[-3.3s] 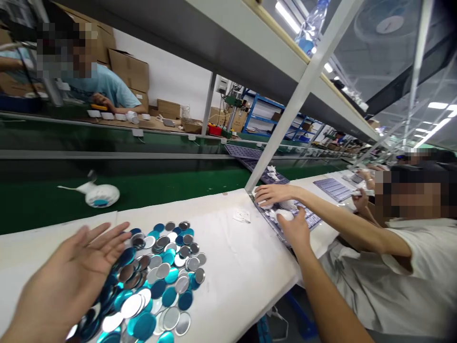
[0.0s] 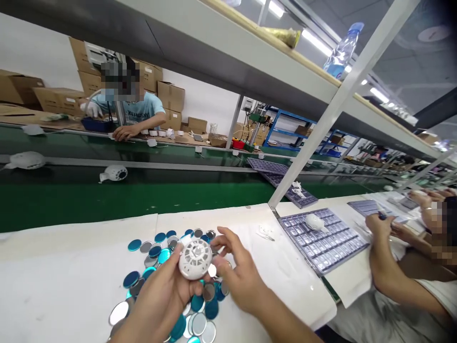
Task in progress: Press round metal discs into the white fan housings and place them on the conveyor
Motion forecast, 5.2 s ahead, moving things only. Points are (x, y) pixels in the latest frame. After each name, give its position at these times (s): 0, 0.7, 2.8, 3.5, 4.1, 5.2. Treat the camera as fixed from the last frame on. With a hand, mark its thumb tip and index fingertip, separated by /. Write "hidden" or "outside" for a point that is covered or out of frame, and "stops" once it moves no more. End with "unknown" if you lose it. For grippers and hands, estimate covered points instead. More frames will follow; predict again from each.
white round fan housing: (195, 258) (187, 260) hidden (116, 164) stops
white round fan housing: (314, 222) (314, 222) (325, 216) (228, 253) (175, 251) (185, 257)
blue round metal disc: hidden (222, 252) hidden (150, 190) hidden hidden
right hand: (213, 267)/(213, 235) (226, 254)/(218, 249) (320, 217)/(327, 216) (221, 267)/(243, 221) (210, 233)/(206, 234) (197, 271)/(199, 269)

